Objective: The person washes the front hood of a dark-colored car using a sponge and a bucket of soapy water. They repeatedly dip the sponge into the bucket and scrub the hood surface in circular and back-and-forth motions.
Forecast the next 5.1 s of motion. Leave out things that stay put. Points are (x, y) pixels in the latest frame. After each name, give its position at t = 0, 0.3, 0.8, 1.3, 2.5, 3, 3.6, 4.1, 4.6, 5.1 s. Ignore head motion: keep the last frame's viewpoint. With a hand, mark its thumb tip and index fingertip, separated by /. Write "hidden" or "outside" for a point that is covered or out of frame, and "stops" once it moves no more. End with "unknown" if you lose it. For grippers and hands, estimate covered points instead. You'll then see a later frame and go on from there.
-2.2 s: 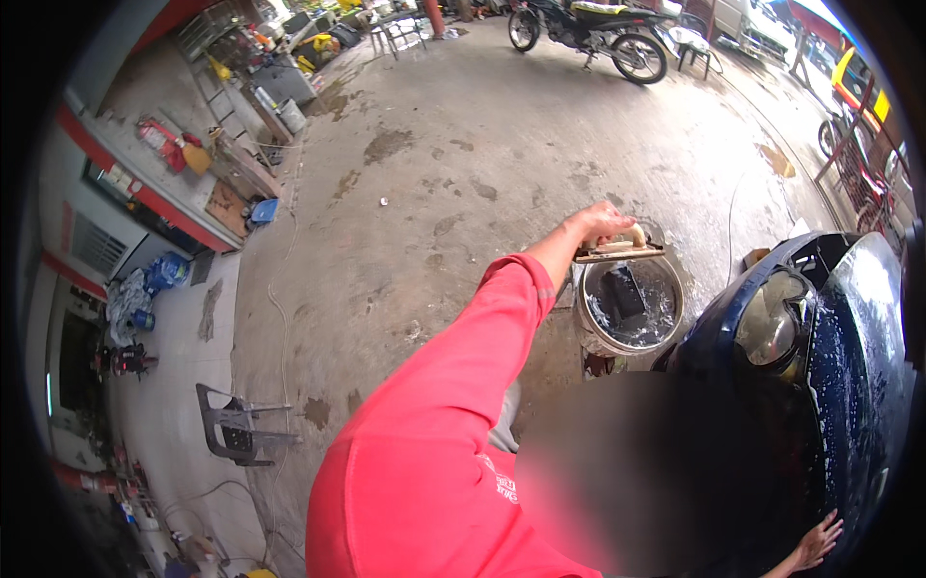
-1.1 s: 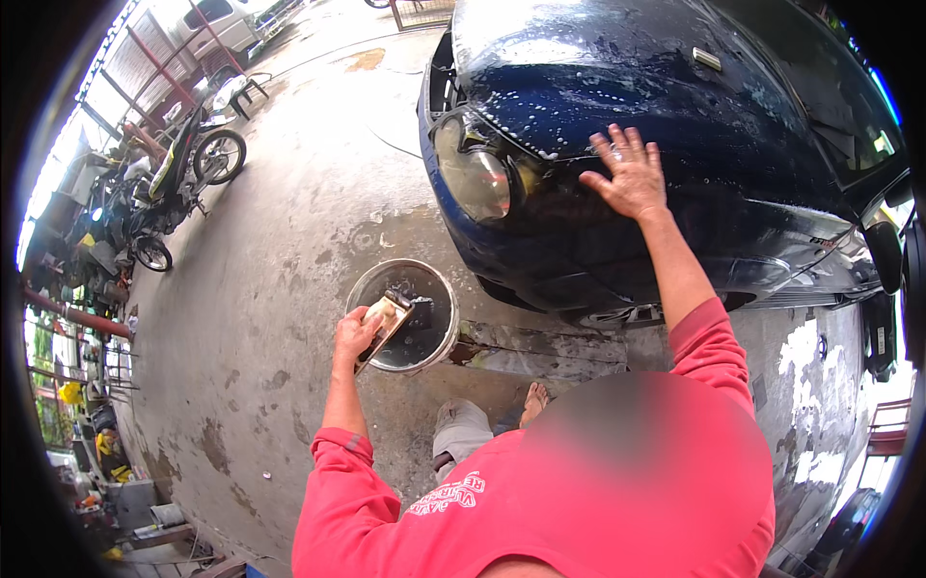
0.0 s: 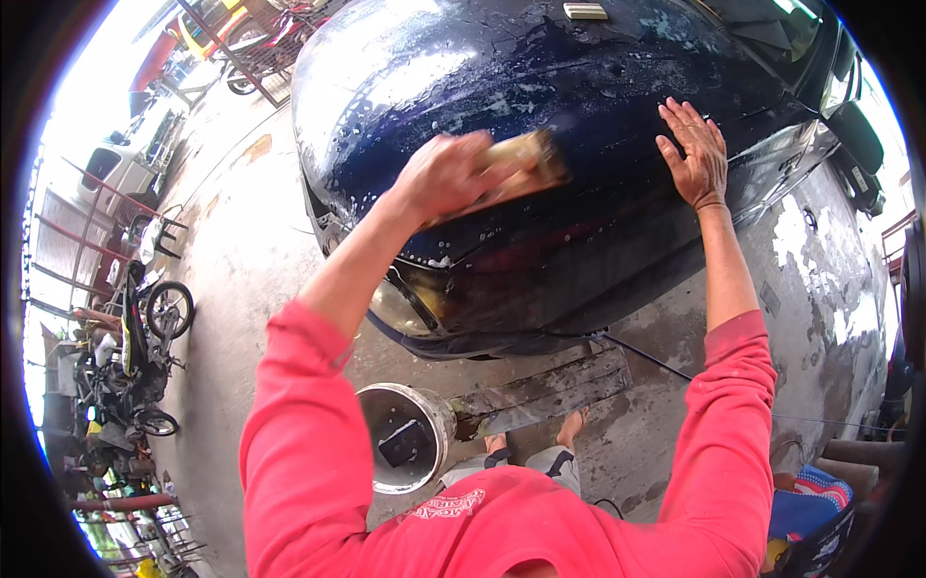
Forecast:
wooden-handled sanding block: (502, 175) (530, 128) (501, 129) (460, 179) (503, 146) (514, 144) (454, 218) (417, 241) (444, 220) (466, 203)
left hand: (504, 178)/(475, 167) (526, 125)/(501, 118) (508, 122)/(479, 114) (489, 167)/(446, 165) (506, 156)/(504, 151) (519, 149)/(515, 144) (481, 214)/(455, 207) (448, 232)/(408, 226) (471, 217)/(440, 210) (494, 196)/(467, 185)
right hand: (655, 136)/(660, 105) (660, 134)/(662, 105) (661, 132)/(663, 105) stops

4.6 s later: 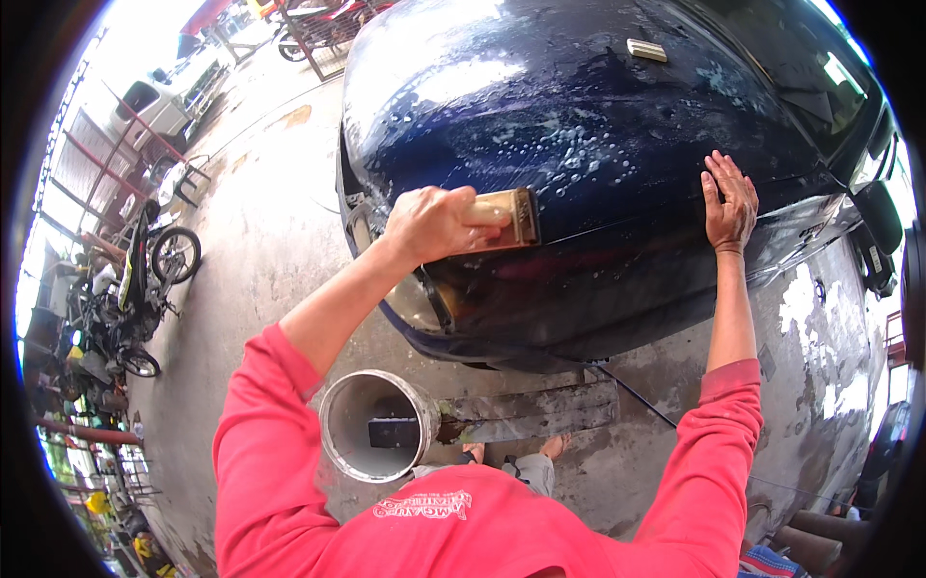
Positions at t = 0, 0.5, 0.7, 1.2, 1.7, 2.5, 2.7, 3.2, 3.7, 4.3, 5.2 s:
wooden-handled sanding block: (479, 223) (503, 210) (572, 131) (505, 147) (530, 152) (587, 189) (689, 121) (710, 122) (733, 124) (723, 126) (689, 111)
left hand: (506, 224)/(476, 212) (531, 210)/(507, 193) (580, 135)/(574, 130) (516, 161)/(506, 148) (536, 159)/(524, 149) (611, 188)/(597, 182) (689, 126)/(685, 125) (713, 123)/(708, 120) (736, 127)/(733, 127) (729, 128)/(728, 128) (700, 117)/(689, 111)
right hand: (706, 173)/(709, 157) (702, 176)/(706, 159) (703, 176)/(706, 159) (709, 175)/(710, 159) (710, 173)/(710, 158) (738, 171)/(743, 153) (738, 175)/(748, 154) (760, 166)/(764, 146) (784, 167)/(787, 148) (794, 172)/(793, 157) (747, 145)/(757, 126)

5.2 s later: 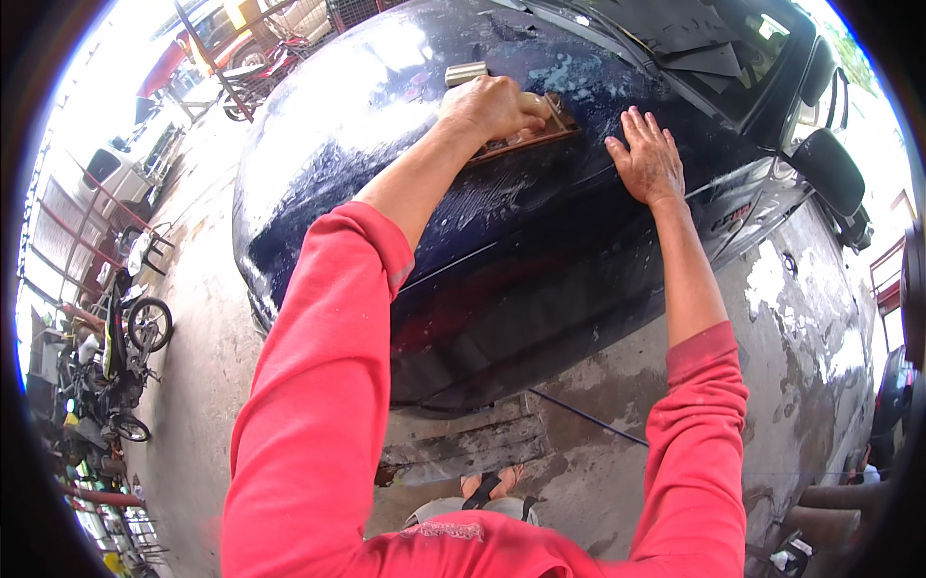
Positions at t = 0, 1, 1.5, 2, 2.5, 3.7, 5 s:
wooden-handled sanding block: (519, 127) (383, 241) (590, 151) (634, 140) (559, 163) (451, 197) (544, 141)
left hand: (532, 129)/(522, 126) (395, 240)/(371, 225) (612, 159)/(575, 140) (646, 135)/(619, 122) (580, 157)/(546, 147) (467, 188)/(438, 178) (566, 137)/(540, 130)
right hand: (611, 142)/(628, 113) (646, 170)/(657, 141) (705, 129)/(702, 113) (726, 131)/(725, 130) (723, 130)/(723, 128) (710, 125)/(713, 118) (709, 123)/(713, 120)

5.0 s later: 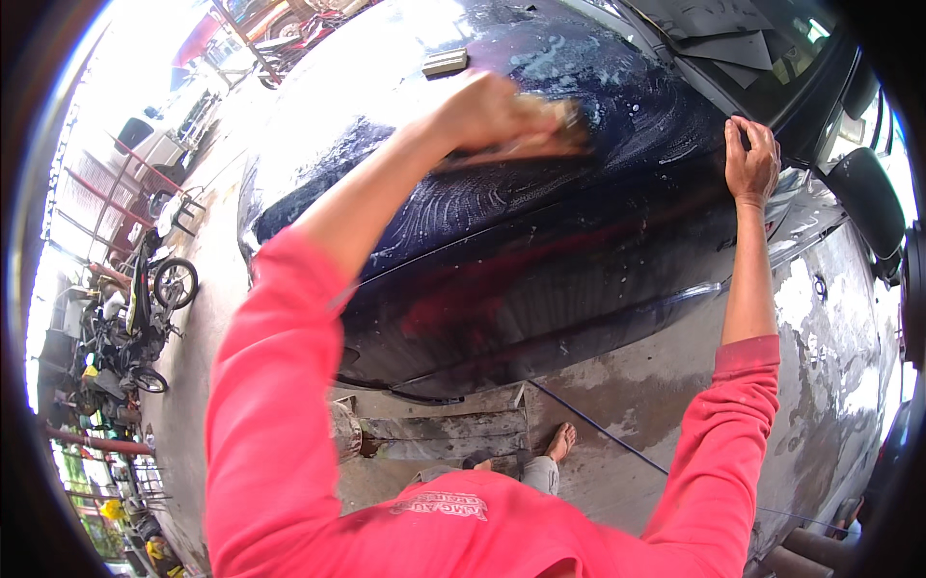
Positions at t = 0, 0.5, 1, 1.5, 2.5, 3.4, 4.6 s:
wooden-handled sanding block: (521, 134) (349, 252) (302, 455) (290, 459) (472, 372) (581, 330) (514, 362)
left hand: (542, 131)/(520, 122) (352, 249)/(335, 243) (303, 443)/(301, 439) (289, 444)/(284, 449) (454, 388)/(431, 397) (573, 349)/(541, 360) (506, 377)/(481, 387)
right hand: (730, 122)/(736, 119) (453, 199)/(485, 132) (300, 351)/(281, 300) (489, 224)/(457, 155) (553, 212)/(475, 163) (544, 202)/(466, 156) (529, 186)/(456, 148)

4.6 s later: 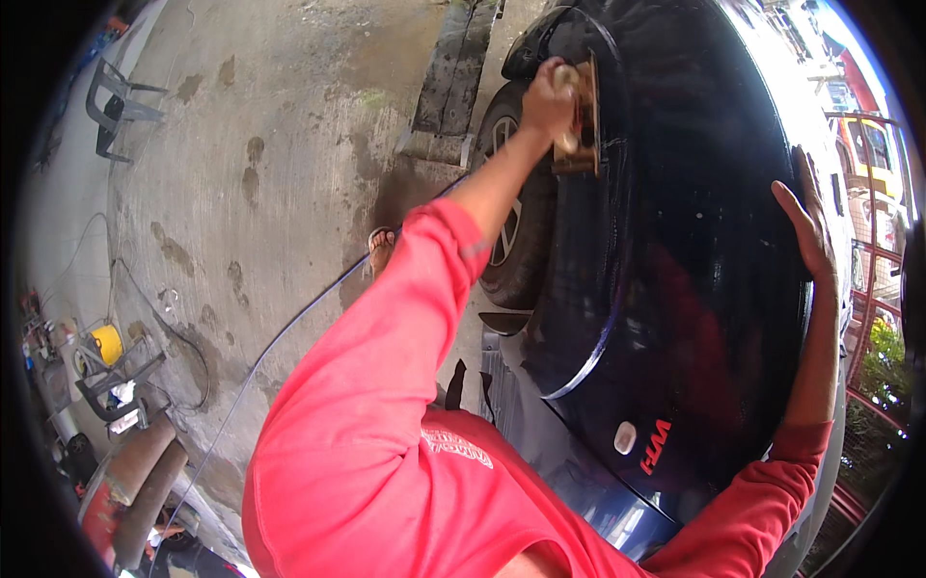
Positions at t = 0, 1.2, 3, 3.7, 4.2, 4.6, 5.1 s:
wooden-handled sanding block: (577, 116) (586, 267) (560, 87) (606, 212) (600, 213) (577, 110) (567, 104)
left hand: (568, 99)/(562, 75) (580, 236)/(570, 187) (578, 63)/(577, 53) (594, 181)/(590, 146) (589, 197)/(584, 150) (571, 99)/(566, 68) (562, 96)/(557, 68)
right hand: (777, 185)/(806, 150) (765, 183)/(799, 146) (769, 166)/(785, 138) (761, 181)/(797, 146) (769, 182)/(802, 147) (777, 185)/(805, 151) (781, 185)/(802, 151)

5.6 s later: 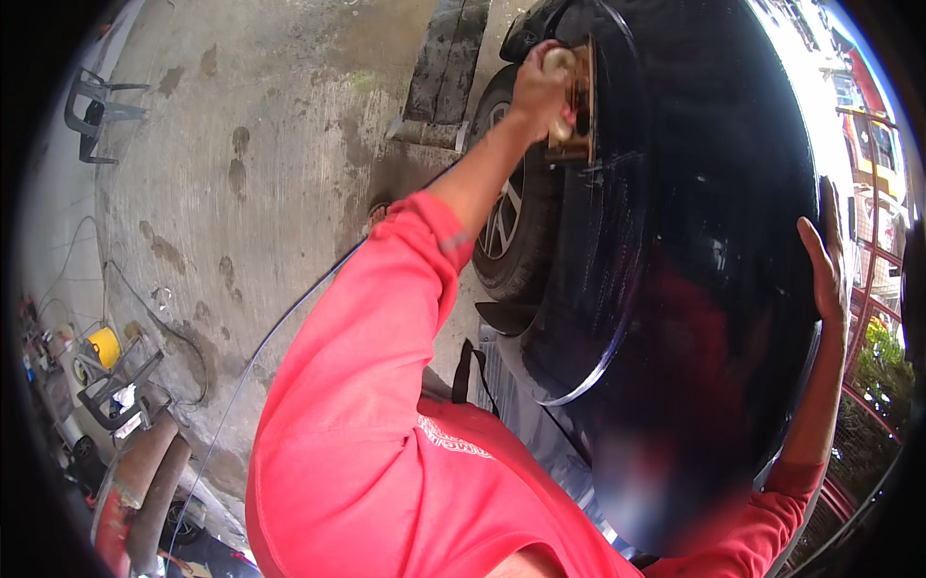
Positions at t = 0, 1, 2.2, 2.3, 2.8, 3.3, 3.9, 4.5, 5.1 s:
wooden-handled sanding block: (574, 103) (633, 120) (612, 57) (586, 22) outside outside outside outside outside
left hand: (568, 97)/(560, 66) (626, 79)/(613, 45) (595, 22)/(594, 8) outside outside outside outside (687, 17)/(682, 26) (720, 36)/(757, 70)
right hand: (803, 217)/(827, 178) (783, 197)/(817, 169) (785, 225)/(818, 185) (795, 230)/(821, 196) (792, 239)/(815, 222) (807, 216)/(818, 220) (574, 18)/(585, 66) (646, 75)/(621, 124) (616, 270)/(569, 297)

